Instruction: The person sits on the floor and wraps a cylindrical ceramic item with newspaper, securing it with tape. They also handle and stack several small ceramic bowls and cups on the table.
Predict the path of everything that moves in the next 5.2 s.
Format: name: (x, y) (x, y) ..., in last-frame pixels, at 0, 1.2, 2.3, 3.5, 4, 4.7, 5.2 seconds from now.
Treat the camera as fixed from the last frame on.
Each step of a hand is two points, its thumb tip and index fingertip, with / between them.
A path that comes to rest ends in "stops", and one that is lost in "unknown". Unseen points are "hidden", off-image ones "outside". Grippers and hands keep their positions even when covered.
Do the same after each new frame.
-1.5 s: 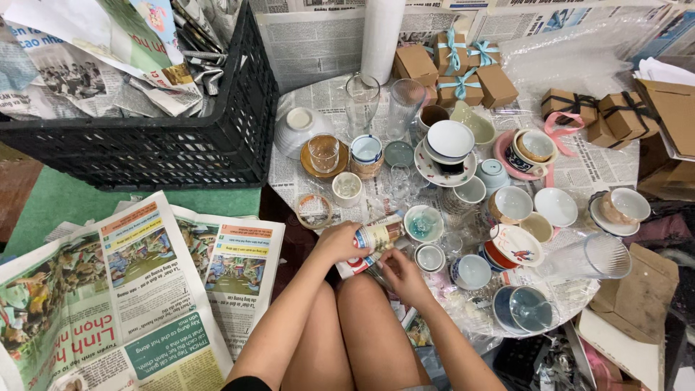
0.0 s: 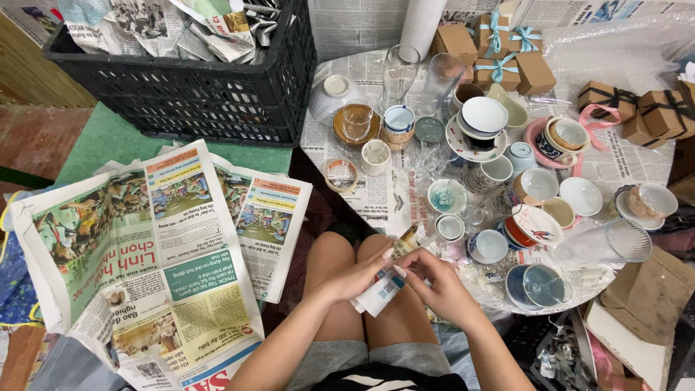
newspaper-wrapped cylindrical item: (387, 277) (371, 259) (383, 258) (402, 279) (410, 300) (407, 297) (405, 284)
left hand: (391, 258)/(390, 235) (355, 254)/(358, 236) (392, 269)/(365, 240) (404, 277)/(386, 241) (407, 302)/(409, 279) (403, 297)/(409, 275) (397, 292)/(394, 287)
right hand: (402, 274)/(403, 267) (405, 277)/(400, 273) (421, 264)/(422, 259) (421, 280)/(421, 277) (434, 312)/(432, 310) (421, 345)/(419, 341) (393, 325)/(395, 319)

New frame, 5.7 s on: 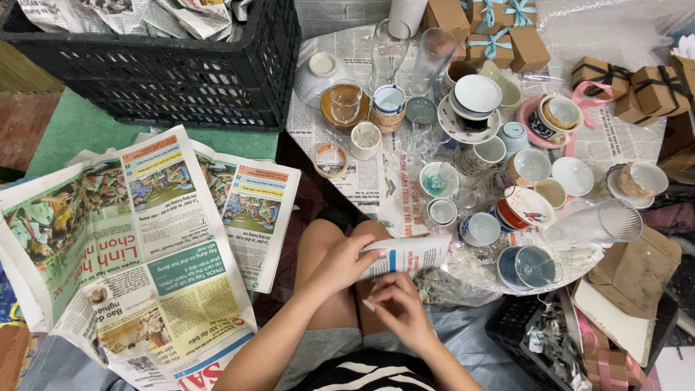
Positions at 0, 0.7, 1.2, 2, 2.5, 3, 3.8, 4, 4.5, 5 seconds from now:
newspaper-wrapped cylindrical item: (402, 256) (393, 272) (393, 273) (390, 272) (402, 270) (401, 266) (403, 252) (400, 249) (400, 258) (392, 246)
left hand: (381, 255)/(374, 252) (382, 272)/(381, 256) (390, 279)/(389, 254) (389, 277)/(393, 244) (384, 268)/(390, 253) (393, 266)/(388, 251) (376, 275)/(379, 239) (380, 274)/(388, 230) (384, 277)/(381, 232) (386, 269)/(377, 228)
right hand: (374, 309)/(377, 303) (393, 318)/(392, 312) (406, 271)/(404, 265) (396, 259)/(410, 256) (397, 294)/(398, 267) (394, 289)/(406, 256) (441, 267)/(463, 247) (418, 284)/(439, 248) (399, 288)/(411, 247) (411, 256)/(408, 228)

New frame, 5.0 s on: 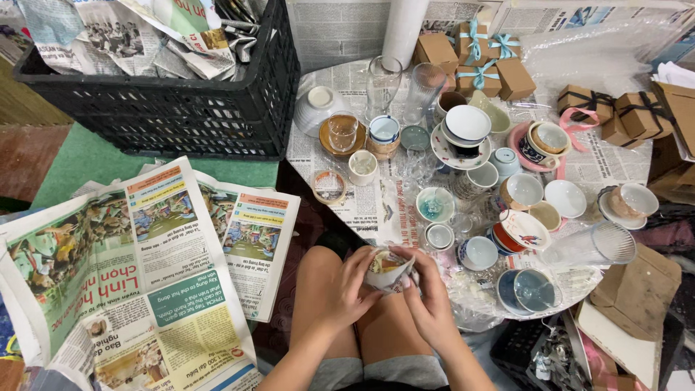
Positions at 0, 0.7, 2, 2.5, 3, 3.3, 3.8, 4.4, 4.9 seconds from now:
newspaper-wrapped cylindrical item: (388, 270) (381, 268) (396, 270) (398, 243) (383, 266) stops
left hand: (383, 293)/(373, 253) (379, 288)/(371, 251) (381, 288)/(388, 255) (369, 263)/(364, 239) (392, 285)/(379, 243) (390, 283)/(377, 243) (375, 260)/(385, 249) (375, 260)/(382, 246) (375, 259)/(383, 241)
right hand: (406, 280)/(402, 253) (389, 298)/(386, 268) (409, 274)/(397, 248) (417, 275)/(419, 249) (404, 294)/(415, 260) (387, 287)/(393, 256) (387, 270)/(387, 262) (387, 264)/(392, 250) (390, 265)/(388, 251)

